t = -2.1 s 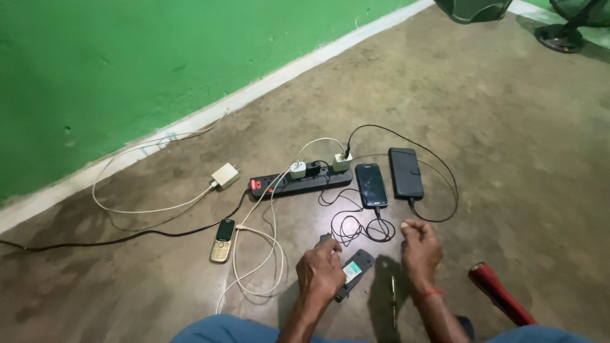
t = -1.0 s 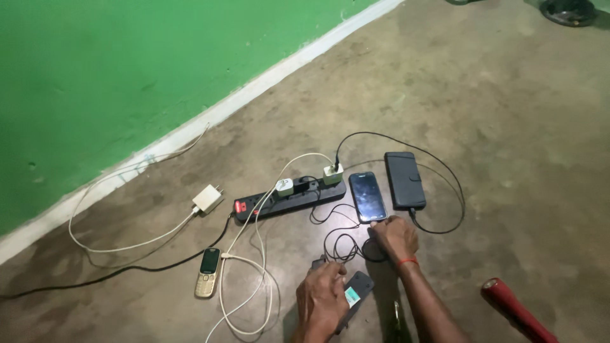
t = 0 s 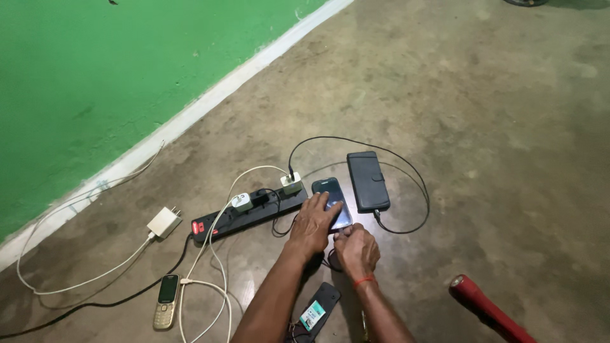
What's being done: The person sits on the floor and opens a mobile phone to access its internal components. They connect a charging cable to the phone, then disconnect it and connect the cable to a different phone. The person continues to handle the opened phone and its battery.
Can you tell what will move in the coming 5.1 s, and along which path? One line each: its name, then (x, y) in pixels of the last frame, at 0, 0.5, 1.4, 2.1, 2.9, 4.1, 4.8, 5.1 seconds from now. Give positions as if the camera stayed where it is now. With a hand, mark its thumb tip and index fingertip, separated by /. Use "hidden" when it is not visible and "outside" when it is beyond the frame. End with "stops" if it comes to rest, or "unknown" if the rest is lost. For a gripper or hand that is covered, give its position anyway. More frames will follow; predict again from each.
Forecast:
black touchscreen smartphone: (333, 200) (334, 205) (337, 205) (336, 204) (243, 284) (214, 283) (330, 249) (354, 250)
thin black charging cable: (329, 259) (293, 256) (299, 244) (278, 225) (282, 269) (268, 317) (281, 247) (296, 247)
left hand: (327, 229)/(339, 203) (321, 221)/(317, 199) (325, 207)/(342, 214) (320, 204)/(337, 202) (201, 288)/(254, 264) (178, 284)/(221, 265) (314, 236)/(337, 245) (344, 237)/(351, 244)
right hand: (338, 234)/(347, 233) (345, 230)/(344, 236) (350, 225)/(344, 232) (347, 243)/(343, 247) (275, 317)/(274, 329) (289, 325)/(285, 329) (342, 300)/(334, 298) (340, 298)/(333, 295)

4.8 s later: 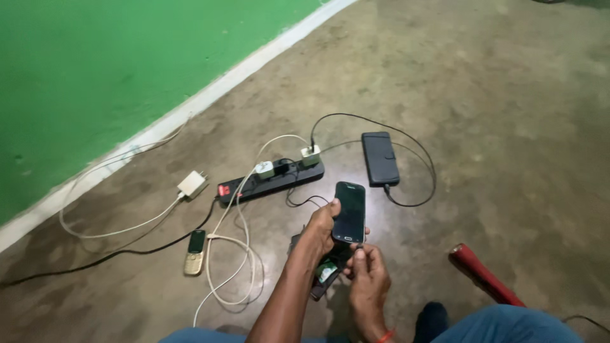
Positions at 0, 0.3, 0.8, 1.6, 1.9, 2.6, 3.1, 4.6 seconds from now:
black touchscreen smartphone: (349, 212) (369, 218) (367, 219) (363, 220) (358, 226) (350, 225) stops
thin black charging cable: (310, 200) (327, 198) (330, 203) (322, 207) (307, 218) (286, 275) (260, 264) (242, 253)
left hand: (335, 200)/(354, 209) (360, 206)/(365, 213) (359, 213)/(360, 218) (358, 211)/(355, 223) (353, 218)/(345, 212) (237, 236)/(238, 224) (270, 246)/(270, 233) (298, 251)/(296, 241)
right hand: (360, 251)/(352, 250) (358, 250)/(351, 249) (360, 252)/(351, 251) (357, 254)/(350, 255) (348, 261)/(342, 258) (340, 254)/(338, 241) (325, 247)/(323, 237) (303, 259)/(304, 242)

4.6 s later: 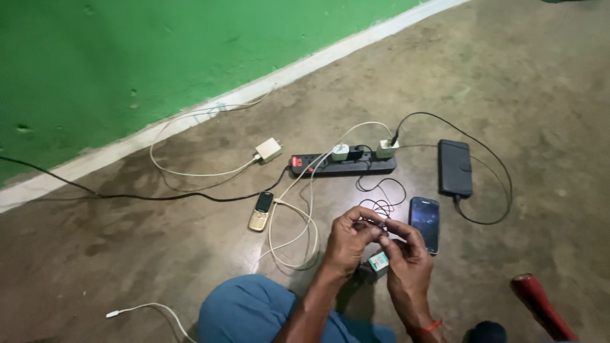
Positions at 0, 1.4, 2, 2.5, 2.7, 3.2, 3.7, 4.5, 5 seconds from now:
gold keypad phone: (260, 212) (260, 212) (270, 193) (270, 189) (271, 185) (295, 201) (302, 230) (302, 244) (281, 233)
thin black charging cable: (379, 206) (366, 205) (356, 207) stops
white charging cable: (309, 221) (309, 221) (309, 221) (309, 221) (309, 221) (312, 199) (316, 256) (315, 267) (305, 256)
left hand: (378, 230)/(378, 220) (272, 206)/(253, 193) (275, 209)/(256, 196) (278, 201)/(255, 191) (281, 197)/(260, 189) (304, 212)/(282, 192) (310, 222)/(307, 212) (290, 204)/(310, 223) (253, 200)/(284, 213)
right hand: (383, 238)/(387, 222) (335, 228)/(323, 220) (339, 235)/(327, 225) (331, 235)/(323, 226) (328, 240)/(317, 228) (320, 213)/(317, 195) (322, 216)/(320, 212) (321, 231)/(324, 232) (368, 225)/(363, 229)

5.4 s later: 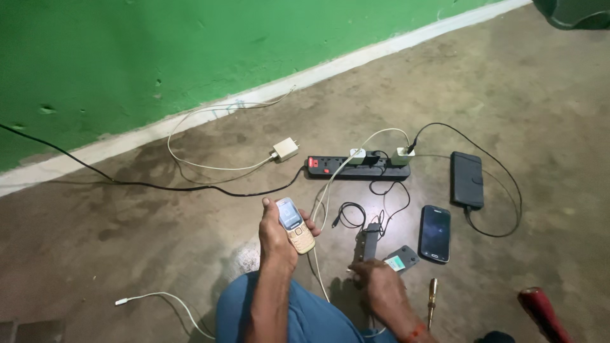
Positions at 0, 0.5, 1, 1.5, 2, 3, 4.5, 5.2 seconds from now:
gold keypad phone: (295, 226) (294, 222) (299, 224) (305, 227) (308, 230) (313, 232) (315, 234) (315, 239)
thin black charging cable: (367, 215) (367, 215) (374, 212) (353, 228) (345, 224) (339, 234) (340, 232) (339, 224)
white charging cable: (317, 262) (320, 184) stops
left hand: (263, 200)/(292, 204) (263, 200)/(283, 201) (268, 203)/(294, 202) (274, 201)/(301, 203) (279, 197)/(312, 201) (288, 197)/(318, 205) (293, 198)/(322, 208) (295, 199)/(325, 207)
right hand: (364, 285)/(352, 267) (319, 266)/(318, 262) (332, 224)/(330, 220) (351, 201)/(348, 197) (340, 204)/(336, 192) (334, 211)/(330, 206) stops

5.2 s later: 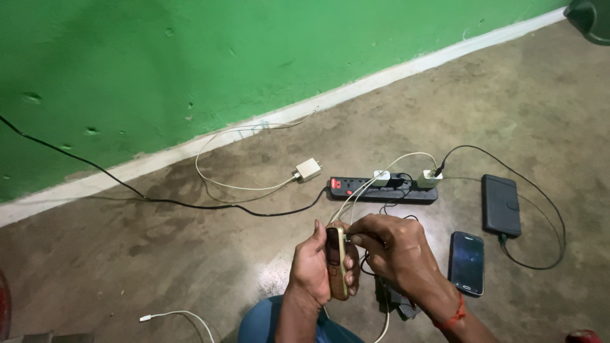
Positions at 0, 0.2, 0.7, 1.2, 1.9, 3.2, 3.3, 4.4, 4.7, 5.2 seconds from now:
thin black charging cable: (367, 259) (368, 256) (389, 236) (415, 217) (414, 218) (412, 218) (412, 218) (370, 250) (369, 269) (411, 218)
right hand: (358, 239)/(352, 229) (363, 233)/(359, 224) (360, 239)/(362, 235) (359, 237)/(362, 233) (361, 239)/(359, 230) (363, 240)/(364, 234) (363, 241)/(364, 234) (375, 236)/(371, 227) (362, 238)/(359, 233) (357, 240)/(354, 235)

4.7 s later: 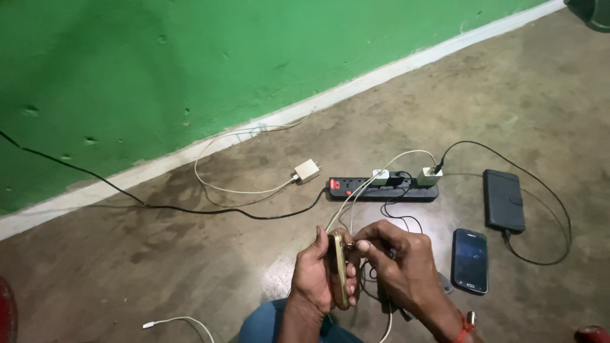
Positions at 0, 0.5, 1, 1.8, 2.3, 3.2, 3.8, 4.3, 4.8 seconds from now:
thin black charging cable: (369, 274) (411, 222) (410, 222) (407, 219) (369, 270) (368, 272) (368, 272) (367, 272) (372, 272)
left hand: (317, 226)/(347, 241) (318, 227)/(347, 241) (321, 228)/(349, 239) (334, 230)/(352, 245) (332, 229)/(348, 245) (331, 229)/(349, 247) (332, 230)/(350, 247) (332, 230)/(347, 246) (363, 266)/(343, 229)
right hand: (361, 243)/(358, 238) (356, 245)/(353, 239) (355, 241)/(356, 239) (363, 243)/(361, 239) (362, 250)/(359, 242) (363, 251)/(361, 242) (373, 252)/(360, 243) (371, 247)/(358, 241) (370, 256)/(366, 243)

